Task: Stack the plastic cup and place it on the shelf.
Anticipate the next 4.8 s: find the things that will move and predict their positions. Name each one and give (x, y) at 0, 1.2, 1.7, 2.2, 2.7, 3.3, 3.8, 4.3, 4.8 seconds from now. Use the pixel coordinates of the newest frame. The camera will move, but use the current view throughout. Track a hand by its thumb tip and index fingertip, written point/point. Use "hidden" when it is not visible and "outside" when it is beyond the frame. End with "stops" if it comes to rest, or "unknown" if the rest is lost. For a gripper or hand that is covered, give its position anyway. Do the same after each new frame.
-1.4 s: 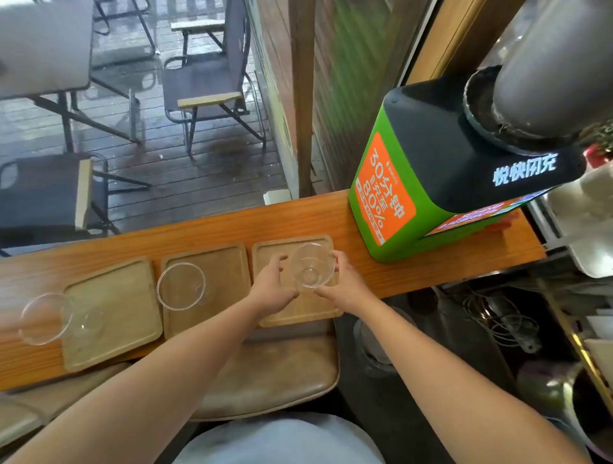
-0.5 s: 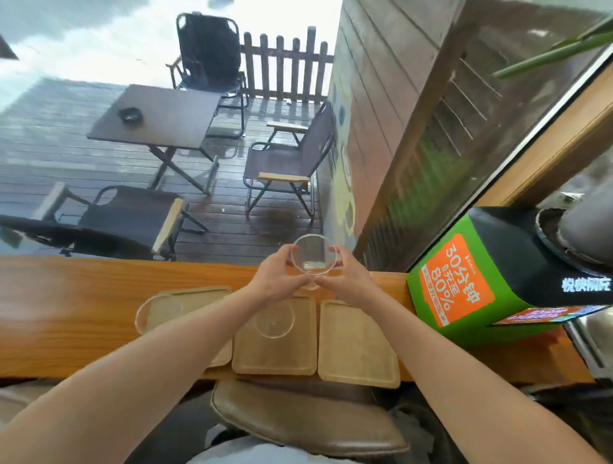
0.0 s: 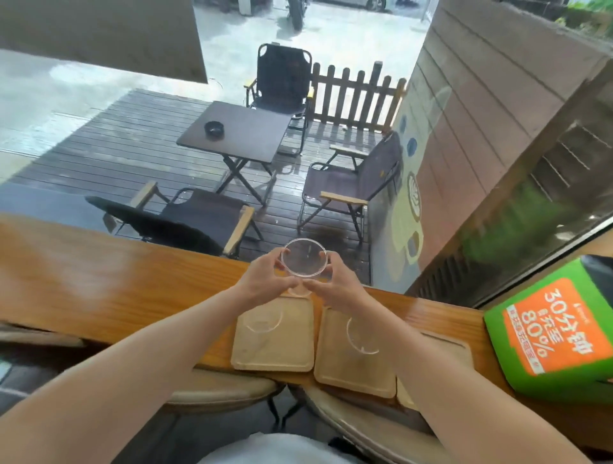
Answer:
clear plastic cup: (304, 265) (264, 309) (263, 316) stops
clear plastic cup: (363, 337) (363, 337) (363, 337) (363, 337) (363, 337) (363, 337) (362, 335) (364, 322) (336, 283)
left hand: (302, 280)/(291, 252) (258, 322)/(250, 300) (253, 322)/(251, 305) (251, 306)/(243, 273) (317, 292)/(320, 277) (346, 344)/(345, 323) (358, 352)/(348, 310) (357, 336)/(354, 309) (329, 302)/(328, 271)
right hand: (300, 280)/(315, 255) (264, 328)/(282, 301) (267, 334)/(278, 309) (281, 311)/(289, 284) (361, 294)/(364, 287) (395, 364)/(400, 353) (367, 356)/(384, 324) (363, 342)/(374, 314) (333, 306)/(348, 278)

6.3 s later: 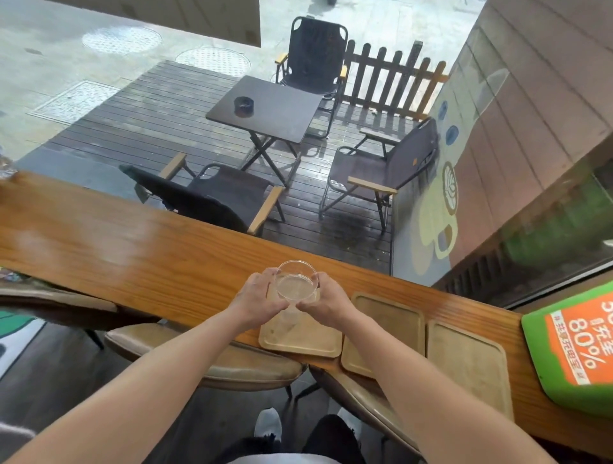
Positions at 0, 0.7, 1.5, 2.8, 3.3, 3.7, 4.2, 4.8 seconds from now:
clear plastic cup: (295, 291) (291, 293) (348, 297) outside outside outside outside outside
clear plastic cup: (296, 282) (291, 292) (349, 293) outside outside outside outside outside
clear plastic cup: (295, 294) (291, 296) (347, 303) outside outside outside outside outside
left hand: (292, 300)/(281, 268) (286, 310)/(279, 276) (346, 309)/(344, 285) outside outside outside outside outside
right hand: (293, 303)/(308, 276) (295, 312)/(298, 291) (342, 310)/(363, 294) outside outside outside outside outside

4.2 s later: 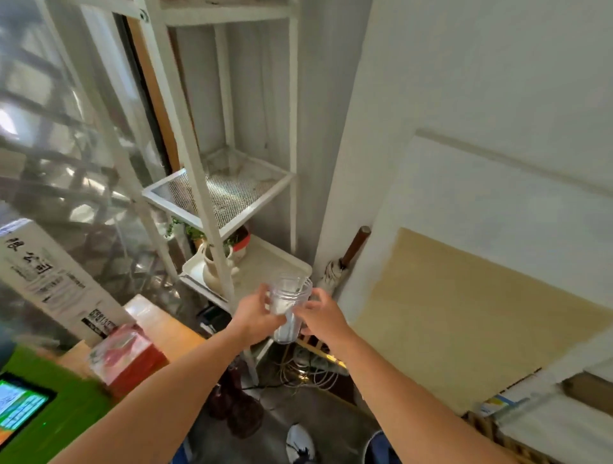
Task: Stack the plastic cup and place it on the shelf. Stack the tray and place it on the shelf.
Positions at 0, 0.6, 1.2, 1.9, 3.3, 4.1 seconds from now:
clear plastic cup: (288, 306) (288, 271) (276, 268) (276, 275) hidden hidden
clear plastic cup: (289, 302) (288, 270) (276, 267) (275, 274) hidden hidden
clear plastic cup: (287, 311) (288, 273) (277, 269) (276, 276) hidden hidden
left hand: (287, 315)/(276, 287) (286, 286)/(267, 270) (281, 280)/(267, 265) (270, 294)/(257, 289) outside outside
right hand: (291, 305)/(303, 290) (294, 283)/(298, 268) (285, 278)/(285, 263) (287, 289)/(289, 276) outside outside

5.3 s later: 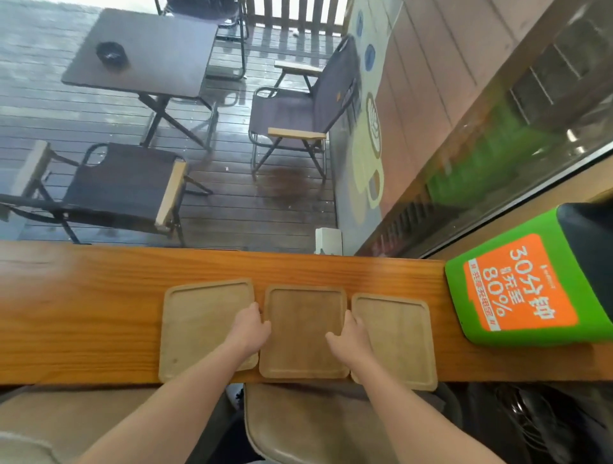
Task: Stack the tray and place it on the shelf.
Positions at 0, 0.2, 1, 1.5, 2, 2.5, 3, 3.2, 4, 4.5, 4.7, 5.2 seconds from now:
darker square wooden tray: (304, 332) (304, 332) (297, 333) (276, 339) (209, 340) (207, 332) (210, 329) (210, 329) (211, 329) (192, 321) (179, 318) (174, 316)
square wooden tray: (206, 325) (206, 325) (206, 325) (206, 325) (206, 325) hidden hidden hidden (211, 332) (189, 323) (175, 320) (176, 323)
left hand: (266, 320)/(259, 310) (272, 321)/(261, 310) (264, 300)/(249, 300) (246, 306)/(231, 301) (181, 314)/(170, 309) (175, 313)/(169, 309) (179, 322)/(167, 320) (177, 323)/(167, 320) (165, 321)/(165, 311) (144, 315)/(150, 311) (129, 314)/(131, 308) (162, 296)/(145, 281)
right hand: (327, 331)/(351, 309) (329, 332)/(350, 308) (326, 303)/(345, 296) (306, 311)/(321, 302) (244, 309)/(258, 301) (239, 302)/(254, 295) (233, 299)/(262, 291) (231, 303)/(260, 295) (241, 310)/(265, 306) (224, 312)/(242, 309) (213, 311)/(230, 301) (232, 315)/(238, 310)

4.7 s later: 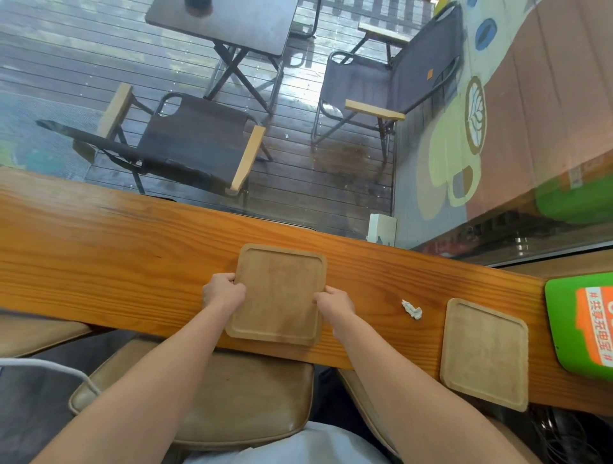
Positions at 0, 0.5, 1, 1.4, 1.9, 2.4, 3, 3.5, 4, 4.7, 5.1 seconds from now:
square wooden tray: (486, 353) (486, 353) (486, 353) (486, 353) (484, 352) (481, 350) (473, 354) (431, 329) (344, 310) (295, 294) (280, 293)
left hand: (237, 284)/(234, 276) (274, 273)/(255, 254) (430, 334)/(428, 334) (470, 348)/(465, 347) (459, 342)/(452, 341) (460, 339)/(437, 330) (467, 336)/(426, 327) (418, 311)/(394, 308) (324, 295)/(303, 292) (268, 283)/(257, 281) (248, 286)/(248, 294)
right hand: (316, 294)/(327, 286) (340, 303)/(339, 297) (458, 340)/(457, 344) (511, 371)/(503, 369) (517, 370)/(521, 364) (509, 364)/(525, 361) (510, 358)/(510, 364) (466, 328)/(467, 330) (379, 309)/(389, 312) (327, 296)/(341, 294) (310, 297)/(319, 295)

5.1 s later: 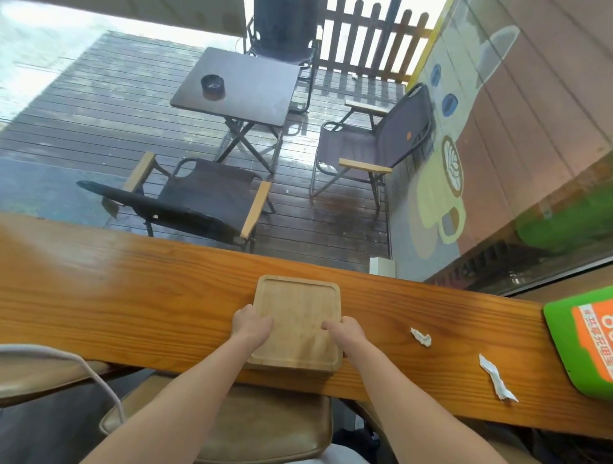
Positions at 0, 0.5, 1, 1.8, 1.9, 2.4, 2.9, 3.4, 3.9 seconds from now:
square wooden tray: (296, 322) (292, 325) (294, 322) (293, 322) (293, 322) (290, 333) (313, 327) (455, 372) outside
left hand: (266, 316)/(267, 323) (269, 311)/(251, 313) (276, 306)/(256, 310) (261, 307)/(251, 320) (260, 304)/(248, 318) (264, 302)/(249, 319) (295, 285)/(286, 301) (455, 314)/(405, 318) outside
right hand: (325, 324)/(332, 324) (318, 322)/(336, 326) (323, 310)/(334, 317) (323, 321)/(333, 328) (325, 320)/(330, 329) (308, 324)/(322, 335) (341, 299)/(352, 318) (511, 367)/(489, 377) outside

